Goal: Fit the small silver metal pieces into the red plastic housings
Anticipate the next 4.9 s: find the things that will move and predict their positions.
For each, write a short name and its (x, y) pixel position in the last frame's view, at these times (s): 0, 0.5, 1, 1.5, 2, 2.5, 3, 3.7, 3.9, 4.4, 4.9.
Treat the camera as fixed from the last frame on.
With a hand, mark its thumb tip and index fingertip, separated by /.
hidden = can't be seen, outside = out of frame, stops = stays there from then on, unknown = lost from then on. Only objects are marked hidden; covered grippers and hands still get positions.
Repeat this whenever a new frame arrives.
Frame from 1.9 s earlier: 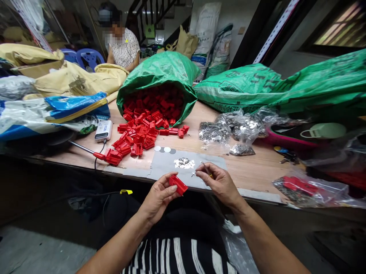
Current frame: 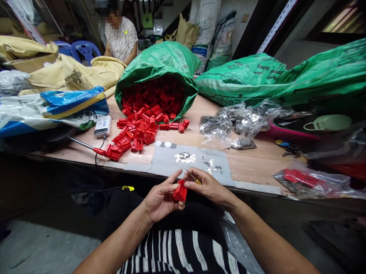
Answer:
red plastic housing: (180, 192) (179, 189) (180, 194) (176, 181) (175, 178) (171, 175) (171, 175) (170, 173) (176, 175) (174, 181) (170, 178)
small yellow-handled pick tool: (194, 180) (192, 176) (190, 180) (190, 177) (187, 172) (181, 178) (180, 178) (186, 167) (188, 172) (195, 163) (200, 156)
left hand: (178, 186)/(182, 171) (176, 183)/(182, 171) (179, 187)/(184, 174) (182, 186)/(181, 174) (180, 183)/(178, 174) (173, 177)/(177, 168) (173, 179)/(178, 169) (174, 174)/(171, 166) (173, 170)/(172, 173) (174, 177)/(171, 181) (171, 176)/(166, 168)
right hand: (184, 183)/(186, 182) (184, 180)/(185, 182) (182, 187)/(187, 184) (182, 179)/(187, 180) (186, 175)/(183, 178) (182, 178)/(178, 178) (181, 178)/(175, 178) (186, 171)/(182, 169) (185, 176)/(183, 169) (179, 186)/(179, 179) (200, 158)/(198, 157)

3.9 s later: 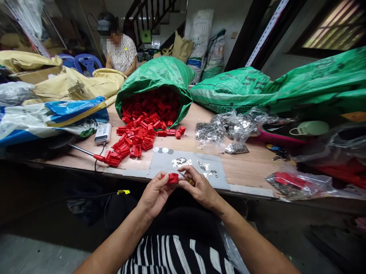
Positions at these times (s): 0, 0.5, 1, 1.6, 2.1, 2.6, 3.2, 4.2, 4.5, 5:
small yellow-handled pick tool: (184, 176) (191, 167) (196, 161) (195, 158) (194, 156) (187, 176) (183, 175) (185, 178) stops
left hand: (170, 174)/(169, 177) (171, 180)/(168, 185) (168, 180)/(163, 173) (167, 179)/(166, 170) (172, 182)/(167, 171) (175, 186)/(171, 175) (175, 186)/(172, 175) (176, 187)/(175, 176) (175, 186)/(173, 176) (176, 189)/(175, 179)
right hand: (181, 179)/(179, 173) (176, 189)/(176, 183) (196, 162)/(194, 162) (193, 160)/(191, 160) (194, 160)/(194, 160) (177, 176)/(178, 176) (178, 177)/(175, 177) (178, 177)/(178, 178) (176, 176)/(177, 177) (176, 183)/(180, 181)

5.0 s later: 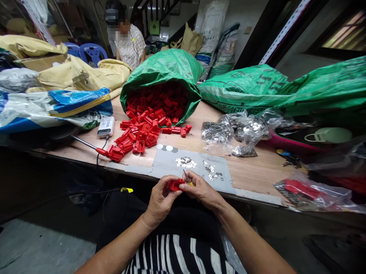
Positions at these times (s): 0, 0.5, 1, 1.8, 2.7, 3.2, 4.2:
red plastic housing: (176, 185) (169, 174) (168, 175) (166, 176) (177, 187) (227, 208) hidden
small yellow-handled pick tool: (188, 180) (179, 178) (177, 180) (182, 179) hidden hidden hidden
left hand: (180, 190)/(179, 180) (171, 179)/(175, 167) (171, 178)/(175, 168) (171, 175)/(168, 172) (175, 180)/(176, 185) (178, 194)/(177, 191) (151, 158)/(145, 145)
right hand: (180, 184)/(184, 182) (182, 180)/(178, 177) (180, 180)/(176, 179) (184, 181)/(178, 172) (184, 184)/(179, 188) (230, 210)/(226, 210) (212, 177)/(212, 177)

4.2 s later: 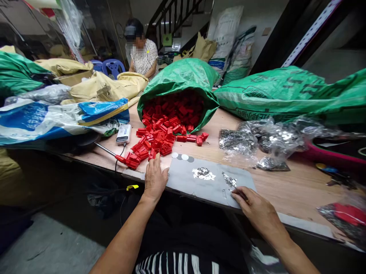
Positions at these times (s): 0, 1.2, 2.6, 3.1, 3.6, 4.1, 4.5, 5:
red plastic housing: (153, 155) (210, 209) (198, 213) (197, 212) (199, 217) (197, 214) (198, 216) (199, 213)
small yellow-handled pick tool: hidden (223, 195) (205, 204) (206, 204) (207, 207) (220, 204) (216, 203) (217, 203)
left hand: (166, 167)/(160, 154) (202, 205)/(200, 201) (194, 198)/(196, 200) (195, 199)/(196, 202) (197, 202)/(199, 204) (195, 200)/(196, 202) (197, 202)/(199, 203) (199, 200)/(199, 200)
right hand: (233, 193)/(234, 193) (212, 195)/(210, 196) (206, 204)/(203, 206) (207, 205)/(204, 207) (206, 207)/(203, 210) (208, 202)/(209, 204) (202, 204)/(208, 205) (205, 202)/(210, 205)

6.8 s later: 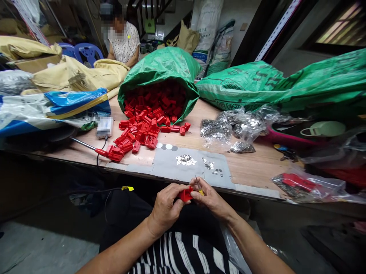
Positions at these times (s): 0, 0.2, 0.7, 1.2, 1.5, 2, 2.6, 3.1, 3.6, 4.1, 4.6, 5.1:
red plastic housing: (186, 195) (185, 194) (179, 183) (169, 175) (168, 174) (174, 172) (175, 173) (170, 172) stops
small yellow-handled pick tool: (200, 189) (199, 188) hidden hidden hidden (191, 170) (189, 168) (184, 172) (180, 177) stops
left hand: (188, 199)/(193, 188) (188, 199)/(191, 187) (181, 188)/(179, 178) (172, 177)/(170, 171) (172, 177)/(170, 169) (177, 177)/(176, 163) (176, 175)/(173, 160) (174, 176)/(174, 164) (175, 177)/(177, 166) (174, 177)/(176, 168) stops
right hand: (192, 191)/(192, 186) (193, 190)/(191, 185) (193, 178)/(192, 174) (185, 160)/(185, 160) (187, 158)/(187, 159) (181, 169)/(182, 167) (186, 168)/(185, 169) (184, 174)/(178, 168) (183, 178)/(178, 177) stops

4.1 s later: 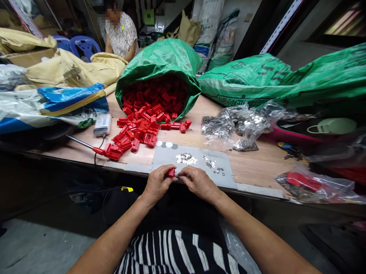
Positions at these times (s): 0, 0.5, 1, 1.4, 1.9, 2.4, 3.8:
red plastic housing: (170, 173) (170, 173) (170, 174) (172, 175) (175, 180) (182, 188) hidden
small yellow-handled pick tool: (180, 176) (179, 177) (179, 176) hidden hidden hidden (159, 144)
left hand: (175, 177)/(177, 167) (176, 177)/(177, 168) (175, 177)/(175, 169) (174, 169)/(171, 169) (171, 170)/(177, 173) (179, 179)/(182, 182) (179, 189)/(179, 188)
right hand: (182, 177)/(177, 177) (182, 176)/(179, 178) (181, 176)/(178, 176) (184, 180)/(179, 171) (183, 182)/(176, 174) (187, 193)/(187, 190) (160, 152)/(155, 142)

